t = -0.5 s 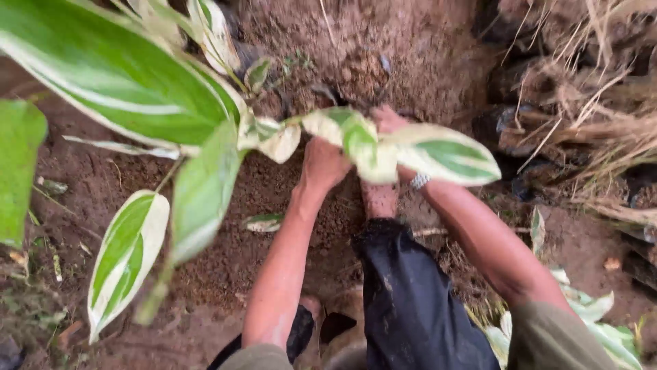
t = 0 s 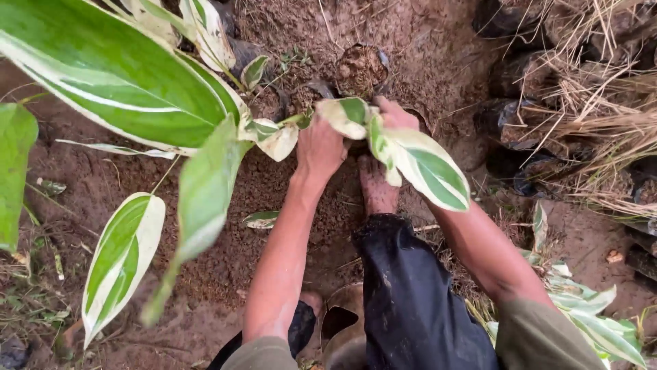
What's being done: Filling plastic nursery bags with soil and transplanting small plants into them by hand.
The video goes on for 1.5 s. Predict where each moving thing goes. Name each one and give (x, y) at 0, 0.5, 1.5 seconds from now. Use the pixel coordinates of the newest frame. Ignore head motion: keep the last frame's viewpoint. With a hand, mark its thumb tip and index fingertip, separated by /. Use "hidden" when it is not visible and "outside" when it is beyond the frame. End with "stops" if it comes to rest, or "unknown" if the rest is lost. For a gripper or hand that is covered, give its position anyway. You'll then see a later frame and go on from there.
variegated seedling in black nursery bag: (364, 132) (371, 126) (338, 97)
left hand: (343, 134)/(341, 130) (355, 146)/(346, 157) (379, 223)/(369, 183)
right hand: (395, 104)/(378, 101) (399, 165)/(408, 124) (378, 223)/(375, 182)

